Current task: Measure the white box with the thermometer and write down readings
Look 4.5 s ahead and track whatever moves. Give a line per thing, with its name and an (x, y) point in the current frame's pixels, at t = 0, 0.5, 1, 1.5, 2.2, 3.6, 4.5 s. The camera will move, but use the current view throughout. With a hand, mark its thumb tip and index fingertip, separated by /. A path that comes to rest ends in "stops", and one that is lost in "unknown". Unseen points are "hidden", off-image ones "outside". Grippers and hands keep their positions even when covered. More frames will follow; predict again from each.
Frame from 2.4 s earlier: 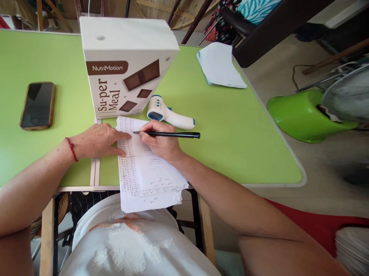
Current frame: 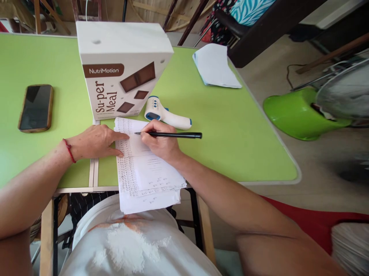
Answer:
white NutriMotion Super Meal box: (122, 73) (122, 73) (122, 73) (121, 74) (140, 113) (140, 111) (123, 65)
white and blue infrared thermometer: (165, 116) (165, 116) (165, 116) (165, 108) hidden hidden hidden
black pen: (170, 135) (159, 151) (153, 147) stops
right hand: (143, 134)/(144, 137) (165, 130)/(158, 135) (174, 131)/(167, 131) (163, 119)/(164, 107) (177, 174)/(163, 152) (147, 160)/(139, 149) (178, 139)/(168, 126)

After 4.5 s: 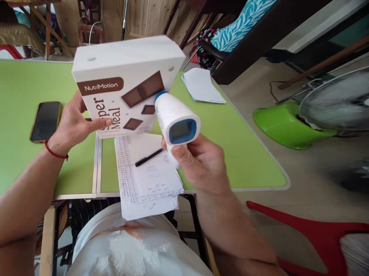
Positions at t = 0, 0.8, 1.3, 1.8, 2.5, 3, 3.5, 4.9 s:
white NutriMotion Super Meal box: (126, 89) (120, 94) stops
white and blue infrared thermometer: (175, 126) (156, 124) stops
black pen: (150, 156) (150, 156) (151, 145) (167, 140) (163, 145) stops
left hand: (117, 123)/(105, 99) (113, 117)/(103, 96) (124, 137)/(120, 137) (121, 160)/(126, 149) stops
right hand: (171, 146)/(164, 136) (155, 131)/(154, 121) (165, 144)/(163, 148) (143, 143)/(144, 141) (140, 145)/(143, 149) (139, 146)/(144, 149) (140, 145)/(144, 148) (142, 145)/(146, 147)

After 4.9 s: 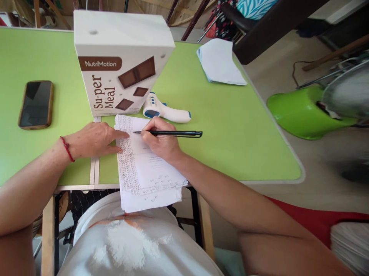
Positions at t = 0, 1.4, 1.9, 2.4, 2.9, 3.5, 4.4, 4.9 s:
white NutriMotion Super Meal box: (121, 67) (121, 67) (118, 69) (118, 70) (135, 87) (142, 104) stops
white and blue infrared thermometer: (165, 111) (165, 111) (165, 111) (159, 109) hidden hidden (171, 135) (169, 134)
black pen: (170, 133) (165, 148) (148, 144) stops
left hand: (119, 149)/(126, 138) (126, 123)/(119, 124) (110, 104)/(92, 70) (112, 103)/(100, 77) (120, 119)/(113, 99) (122, 134)/(121, 104) (123, 138)/(124, 104) (123, 138)/(124, 105)
right hand: (143, 133)/(148, 136) (160, 128)/(153, 132) (165, 141)/(161, 146) (157, 118)/(157, 104) (257, 88)/(225, 89) (155, 158)/(150, 141) (147, 151)/(142, 140) (144, 151)/(142, 139)

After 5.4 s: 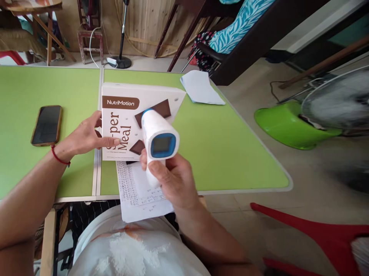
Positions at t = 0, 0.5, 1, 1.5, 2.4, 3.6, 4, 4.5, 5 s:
white NutriMotion Super Meal box: (138, 121) (115, 97) (118, 99) stops
white and blue infrared thermometer: (157, 143) (161, 124) (155, 127) (155, 130) stops
black pen: (133, 162) (133, 162) (133, 162) (145, 155) (159, 145) (159, 149) (160, 149) (160, 149) (163, 147)
left hand: (121, 143)/(115, 120) (108, 120)/(96, 99) (109, 120)/(102, 104) (109, 151)/(96, 150) (117, 160)/(126, 152) stops
right hand: (148, 163)/(143, 154) (157, 133)/(159, 118) (152, 134)/(151, 125) (155, 156)/(156, 158) (139, 148)/(141, 147) (139, 148)/(141, 151) stops

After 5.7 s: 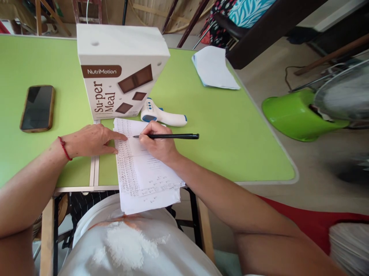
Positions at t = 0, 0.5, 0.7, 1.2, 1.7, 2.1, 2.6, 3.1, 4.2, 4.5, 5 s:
white NutriMotion Super Meal box: (121, 74) (121, 74) (121, 74) (121, 74) (117, 78) (107, 58) (133, 107) stops
white and blue infrared thermometer: (162, 116) (162, 116) (162, 116) (162, 116) (156, 113) (184, 83) (176, 139) (147, 135) (146, 132) stops
black pen: (167, 136) (185, 138) (152, 143) (147, 144) stops
left hand: (115, 149)/(126, 139) (115, 149)/(124, 139) (115, 149)/(124, 139) (120, 129)/(116, 128) (110, 107)/(96, 77) (105, 98)/(92, 75) (118, 128)/(115, 104) (117, 131)/(117, 105) stops
right hand: (141, 136)/(145, 139) (151, 127)/(153, 130) (159, 130)/(152, 131) (165, 137)/(159, 136) (158, 124)/(157, 106) (177, 106)/(179, 91) (154, 160)/(153, 146) (127, 155)/(133, 142) (127, 149)/(130, 143) stops

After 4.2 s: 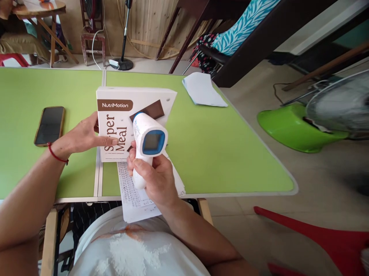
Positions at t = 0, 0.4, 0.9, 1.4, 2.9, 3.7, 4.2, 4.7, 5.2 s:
white NutriMotion Super Meal box: (133, 123) (132, 123) (133, 124) (120, 100) (125, 100) stops
white and blue infrared thermometer: (145, 146) (146, 145) (145, 146) (175, 112) (158, 132) stops
black pen: (148, 154) (148, 154) (148, 154) (148, 154) (195, 144) (167, 153) stops
left hand: (120, 145)/(119, 123) (119, 145)/(118, 124) (120, 145)/(119, 122) (114, 125)/(101, 102) (123, 151)/(122, 143) (125, 154)/(123, 142) stops
right hand: (130, 160)/(132, 155) (129, 160)/(131, 153) (130, 161)/(131, 153) (166, 130)/(173, 108) (154, 144)/(156, 142) (141, 153)/(142, 156) stops

